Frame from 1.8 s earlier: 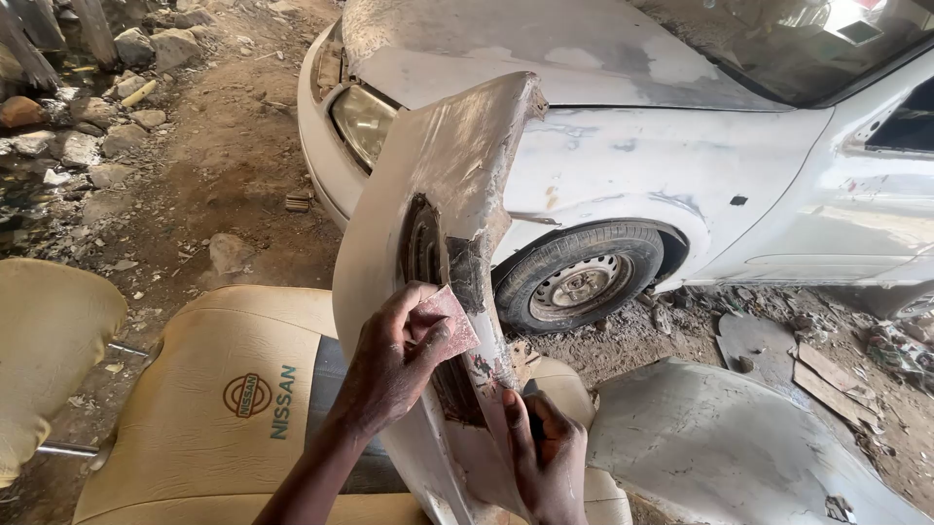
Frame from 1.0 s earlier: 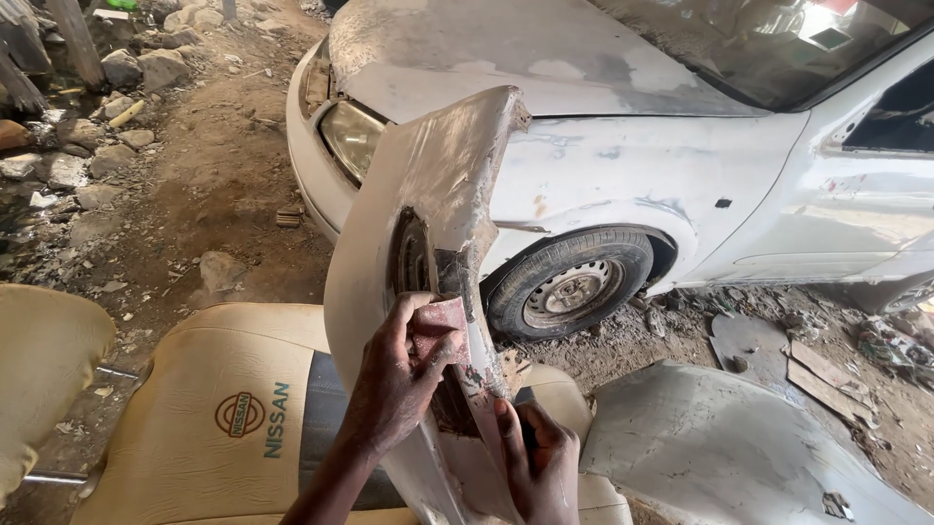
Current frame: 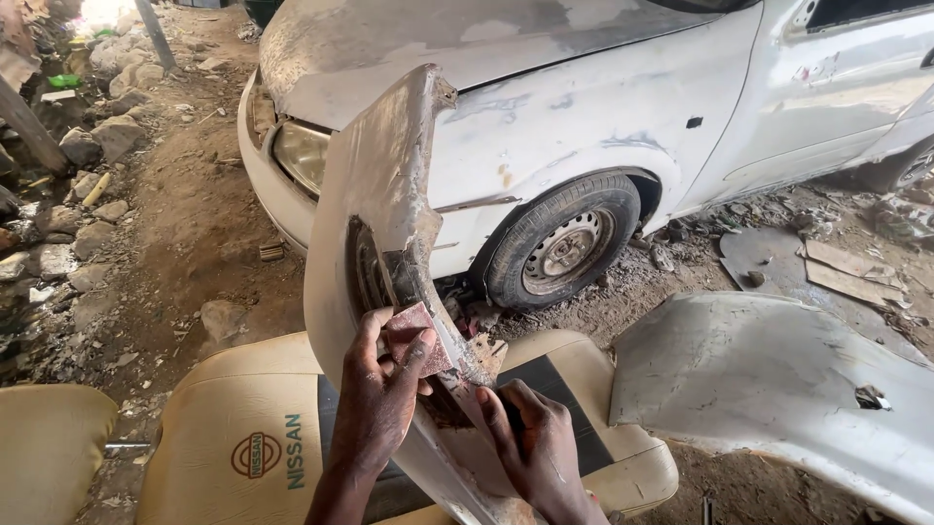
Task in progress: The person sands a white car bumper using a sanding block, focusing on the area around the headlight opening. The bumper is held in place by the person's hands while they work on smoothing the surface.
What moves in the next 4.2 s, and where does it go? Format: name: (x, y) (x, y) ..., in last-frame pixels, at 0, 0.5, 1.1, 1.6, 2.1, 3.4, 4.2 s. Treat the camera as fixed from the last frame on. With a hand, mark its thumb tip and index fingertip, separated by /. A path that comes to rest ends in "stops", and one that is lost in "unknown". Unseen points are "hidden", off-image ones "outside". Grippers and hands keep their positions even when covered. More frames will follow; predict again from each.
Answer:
left hand: (427, 334)/(414, 315) (428, 335)/(419, 335) (422, 337)/(417, 352) (416, 333)/(415, 341) (407, 319)/(405, 317) (413, 330)/(417, 337) (411, 320)/(412, 330)

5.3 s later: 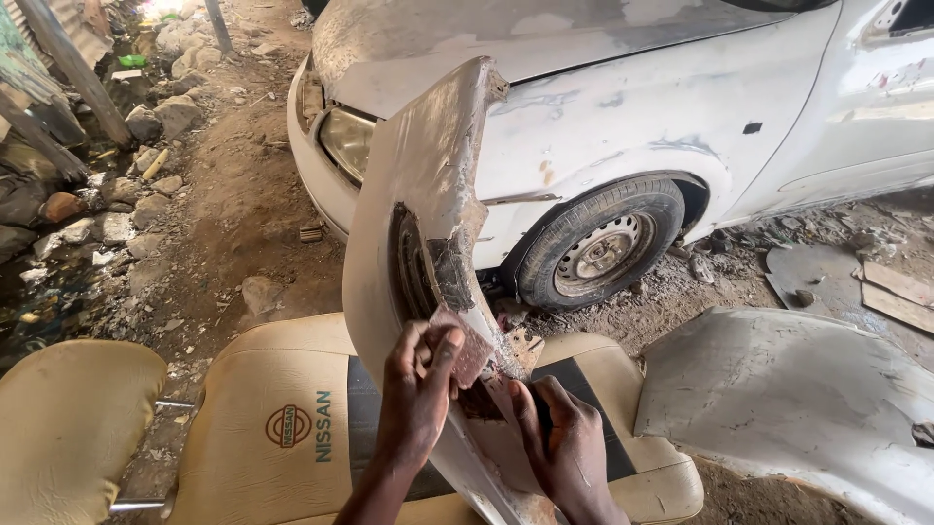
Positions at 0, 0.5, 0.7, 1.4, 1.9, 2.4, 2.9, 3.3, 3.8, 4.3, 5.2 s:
reddish sandpaper piece: (460, 346) (456, 344) (448, 314) (462, 331) (457, 318) (460, 312) (467, 317) (464, 319) (474, 326) (488, 349) (492, 350)
left hand: (454, 338)/(456, 339) (452, 335)/(454, 341) (443, 302)/(442, 304) (457, 319)/(456, 328) (455, 304)/(452, 307) (457, 300)/(449, 308) (465, 308)/(456, 312) (464, 307)/(453, 312) (472, 319)/(463, 326) (486, 336)/(477, 342) (488, 341)/(479, 342)

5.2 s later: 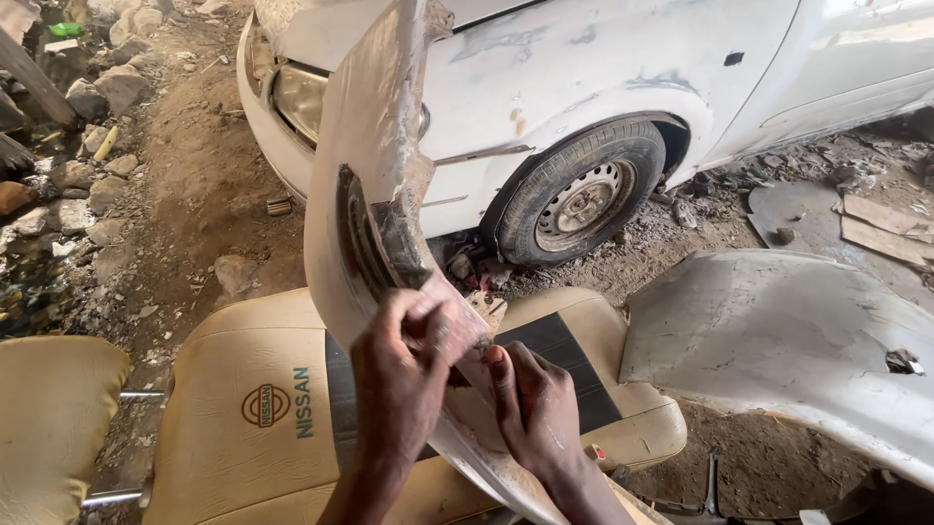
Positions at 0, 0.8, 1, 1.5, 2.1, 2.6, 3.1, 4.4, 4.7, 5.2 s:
reddish sandpaper piece: (451, 318) (425, 297) (449, 322) (437, 310) (418, 291) (428, 291) (421, 282) (430, 291) (439, 308) (440, 308)
left hand: (446, 308)/(438, 310) (423, 284)/(416, 298) (451, 313)/(440, 316) (433, 302)/(425, 301) (418, 277)/(405, 294) (425, 278)/(411, 292) (416, 270)/(404, 277) (426, 280)/(415, 291) (439, 294)/(423, 314) (438, 295)/(425, 309)

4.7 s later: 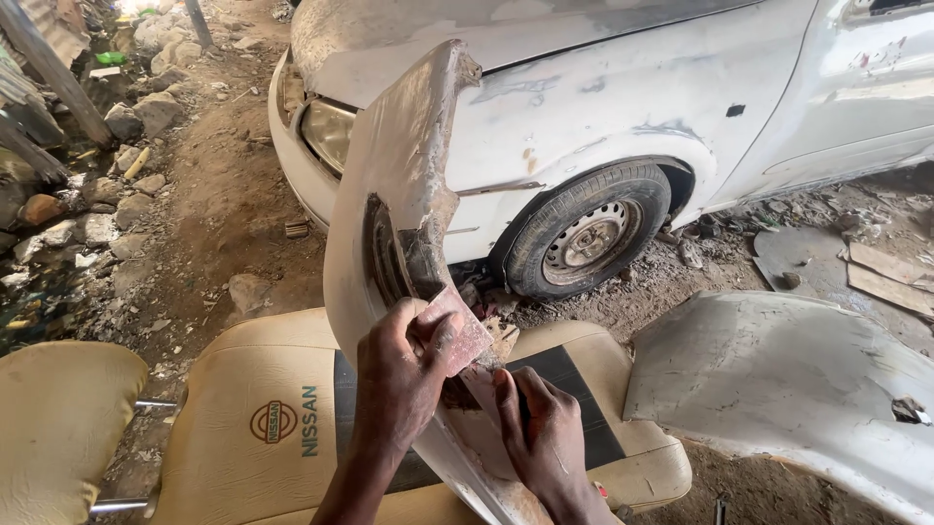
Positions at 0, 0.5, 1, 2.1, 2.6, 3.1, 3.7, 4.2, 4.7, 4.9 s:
reddish sandpaper piece: (454, 330) (454, 330) (458, 338) (441, 313) (446, 319) (438, 314) (448, 320) (407, 302) (362, 304) (365, 309)
white car bumper: (416, 286) (416, 286) (413, 287) (411, 285) (413, 284) (413, 285) (415, 287) (413, 288) (395, 293) (393, 291)
left hand: (454, 316)/(438, 334) (454, 317)/(440, 330) (455, 325)/(443, 338) (438, 300)/(425, 315) (444, 307)/(434, 316) (437, 301)/(420, 324) (449, 309)/(440, 313) (402, 294)/(403, 292) (353, 291)/(356, 301) (360, 294)/(347, 327)

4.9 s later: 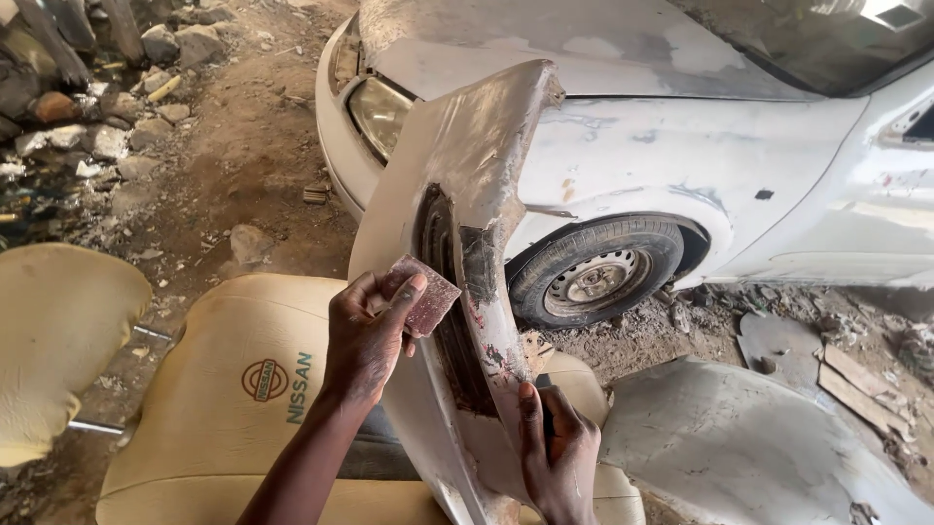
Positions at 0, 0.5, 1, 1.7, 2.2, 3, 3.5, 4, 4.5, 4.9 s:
reddish sandpaper piece: (422, 295) (475, 327) (485, 337) (486, 328) (467, 313) (450, 301) (450, 304) (448, 294) (453, 295) (452, 288)
left hand: (421, 279)/(400, 308) (469, 319)/(469, 325) (481, 325)/(477, 340) (478, 312)/(482, 318) (465, 297)/(469, 302) (459, 304)/(456, 273) (462, 302)/(463, 285) (465, 289)/(461, 283) (468, 296)/(470, 294) (469, 290)/(468, 285)
right hand: (530, 390)/(536, 431) (532, 389)/(543, 430) (532, 387)/(536, 429) (534, 386)/(539, 425) (532, 386)/(534, 424) (533, 386)/(541, 428) (525, 370)/(525, 411) (525, 374)/(526, 411) (522, 373)/(529, 414) (525, 373)/(533, 416)

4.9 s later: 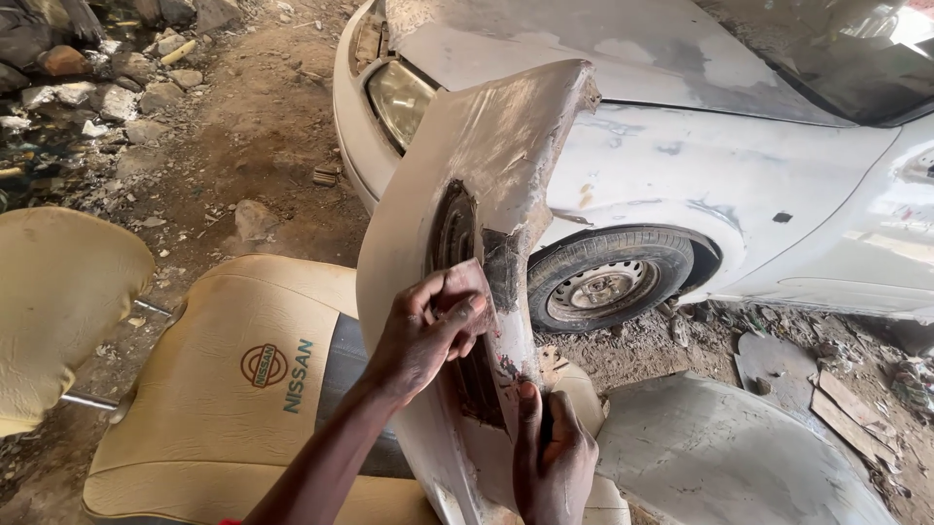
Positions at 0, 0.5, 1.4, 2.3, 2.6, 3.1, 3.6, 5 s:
reddish sandpaper piece: (466, 296) (468, 314) (468, 305) (462, 290) (468, 316) (472, 319) (469, 305) (469, 307)
left hand: (484, 300)/(482, 294) (486, 315)/(493, 308) (480, 307)/(483, 300) (476, 289)/(477, 284) (488, 319)/(486, 324) (492, 323)/(497, 300) (483, 306)/(482, 305) (482, 307)/(484, 304)

